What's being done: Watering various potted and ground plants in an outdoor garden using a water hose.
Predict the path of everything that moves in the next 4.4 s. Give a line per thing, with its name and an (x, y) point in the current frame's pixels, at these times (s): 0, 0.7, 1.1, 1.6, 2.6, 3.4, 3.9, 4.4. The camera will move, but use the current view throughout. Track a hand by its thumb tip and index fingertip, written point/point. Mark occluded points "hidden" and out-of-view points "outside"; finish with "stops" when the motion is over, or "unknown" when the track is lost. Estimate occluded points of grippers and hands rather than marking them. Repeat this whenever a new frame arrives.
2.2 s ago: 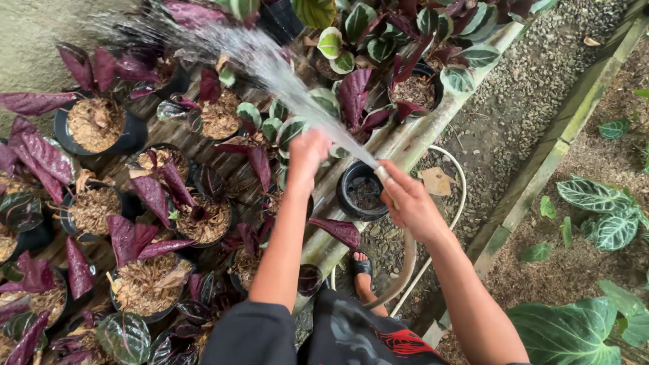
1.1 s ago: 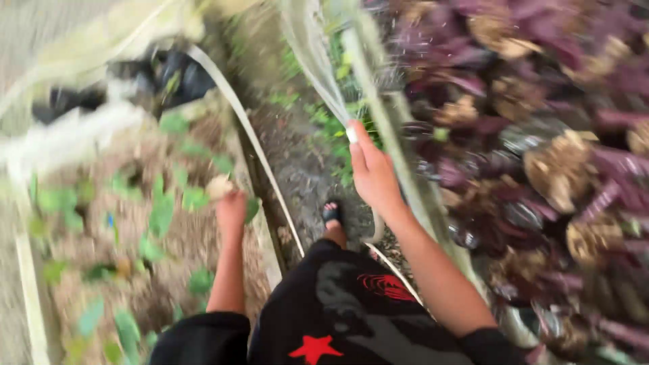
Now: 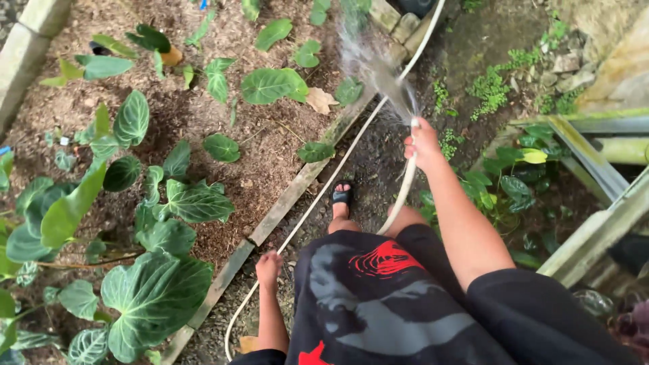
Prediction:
white garden hose: (403, 195) (411, 161) (413, 151) (409, 146) (390, 168) (391, 197) (398, 193) (405, 190)
left hand: (273, 248)/(276, 249) (323, 290)/(325, 288) (357, 304)/(358, 301) (347, 300)/(344, 296) (380, 317)/(382, 312) (348, 307)/(349, 303) (349, 304)/(350, 301) (333, 294)/(334, 289)
right hand: (414, 128)/(412, 116) (413, 103)/(411, 94) (407, 95)/(403, 85) (402, 93)/(397, 87) (361, 120)/(362, 124) (361, 156)/(351, 151) (369, 150)/(359, 144) (384, 146)/(377, 141)

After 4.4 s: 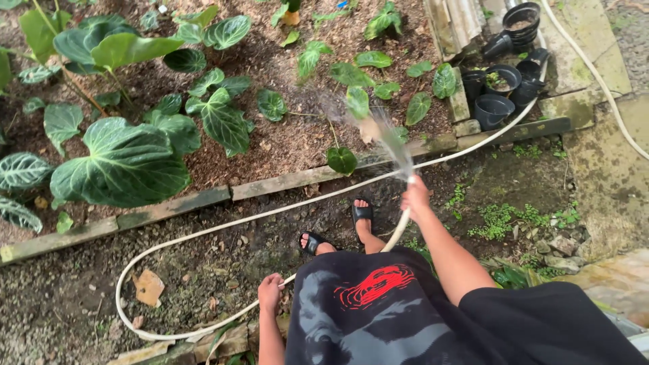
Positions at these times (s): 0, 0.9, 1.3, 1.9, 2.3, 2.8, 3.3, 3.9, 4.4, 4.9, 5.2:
white garden hose: (400, 229) (380, 233) (383, 227) (393, 215) (383, 222) (376, 225) (361, 229) (385, 208) (401, 204) (373, 223) (395, 209)
left hand: (278, 274)/(280, 271) (279, 278)/(281, 277) (279, 291)/(281, 291) (281, 297)/(283, 296) (282, 294)/(284, 293) (286, 304)/(288, 303) (285, 301)/(286, 299) (283, 295)/(285, 294) (283, 293)/(285, 292) (283, 284)/(285, 284) (284, 284)/(287, 283)
right hand: (408, 184)/(406, 176) (372, 187)/(368, 176) (383, 177)/(380, 167) (407, 165)/(404, 159) (384, 172)/(382, 166) (367, 180)/(361, 171) (341, 181)/(335, 174) (394, 156)/(390, 147) (424, 156)/(421, 148) (365, 173)/(361, 161) (408, 159)/(405, 153)

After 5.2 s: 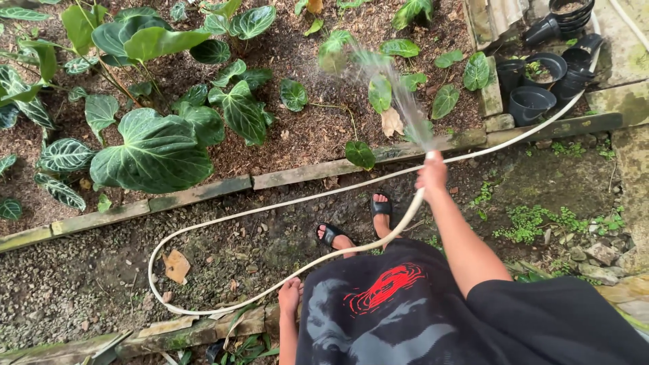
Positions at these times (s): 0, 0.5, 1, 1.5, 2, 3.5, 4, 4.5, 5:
white garden hose: (412, 211) (407, 223) (422, 209) (420, 207) (421, 187) (427, 170) (434, 194) (426, 214) (441, 216)
right hand: (429, 160)/(426, 153) (412, 174)/(410, 163) (451, 162)/(452, 152) (450, 157)/(451, 146) (453, 134)/(456, 119) (465, 110)/(465, 93) (466, 147)/(465, 134) (442, 165)/(440, 154) (468, 172)/(466, 173)

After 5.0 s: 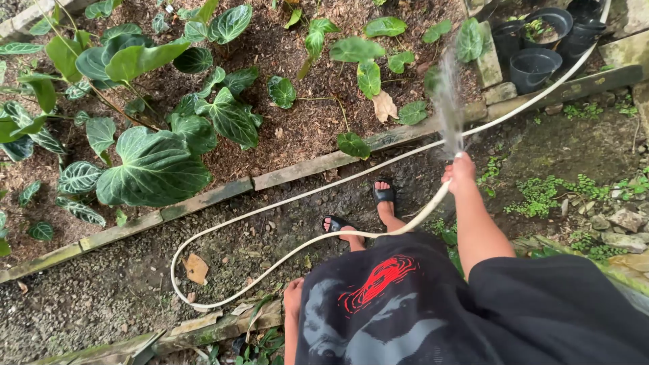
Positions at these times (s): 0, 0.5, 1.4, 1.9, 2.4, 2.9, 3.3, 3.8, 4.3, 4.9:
white garden hose: (433, 204) (392, 206) (383, 179) (391, 187) (389, 195) (381, 205) (378, 214) (418, 195) (394, 205) (426, 202)
left hand: (303, 276)/(304, 276) (301, 280)/(301, 278) (303, 289)/(305, 287) (305, 287)/(306, 285) (307, 297)/(307, 296) (309, 297)/(309, 296) (311, 300)/(310, 298) (307, 294)/(308, 292) (304, 280)/(305, 278) (305, 281)/(307, 280)
right hand: (458, 155)/(455, 156) (382, 156)/(377, 148) (383, 125)/(378, 115) (389, 133)/(385, 126) (382, 140)/(378, 128) (352, 162)/(345, 155) (343, 174)/(337, 168) (422, 142)/(417, 144) (383, 157)/(376, 151) (443, 152)/(440, 149)

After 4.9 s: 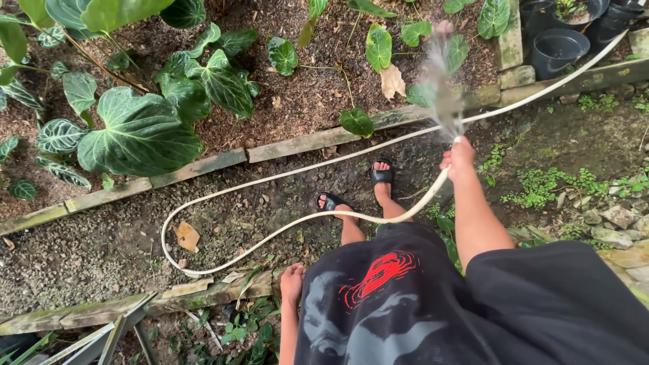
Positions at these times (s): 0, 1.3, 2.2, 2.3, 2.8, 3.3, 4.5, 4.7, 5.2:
white garden hose: (431, 193) (436, 186) (387, 169) (379, 166) (350, 180) (342, 163) (347, 144) (358, 145) (364, 161)
left hand: (300, 263)/(302, 262) (299, 260)/(300, 257) (302, 270)/(304, 268) (299, 270)/(301, 268) (278, 272)/(282, 269) (264, 273)/(268, 269) (252, 260)/(256, 257) (240, 253)/(245, 250) (240, 256)/(244, 255)
right hand: (456, 142)/(453, 138) (476, 136)/(469, 139) (386, 107)/(380, 97) (383, 106)/(376, 97) (348, 113)/(342, 108) (336, 92)/(330, 88) (355, 71)/(352, 56) (384, 75)/(381, 65) (389, 100)/(392, 80)

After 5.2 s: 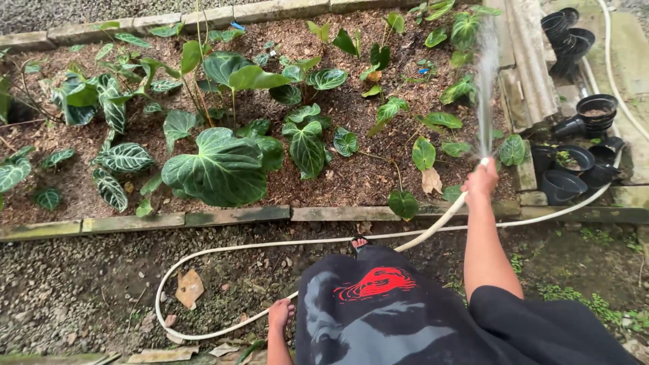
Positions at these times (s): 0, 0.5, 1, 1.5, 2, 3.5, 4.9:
white garden hose: (449, 213) (434, 229) (415, 244) (416, 257) (437, 263) (401, 236) (367, 212)
left hand: (289, 296)/(292, 296) (283, 299)/(286, 299) (286, 303)/(289, 302) (291, 302)/(293, 303) (291, 296)/(294, 295) (298, 318)/(301, 317) (315, 338)/(318, 337)
right hand: (482, 167)/(485, 155) (437, 175)/(431, 167) (404, 186)/(401, 176) (400, 198)/(396, 184) (435, 204)/(433, 194) (360, 198)/(355, 186) (326, 178)/(321, 175)

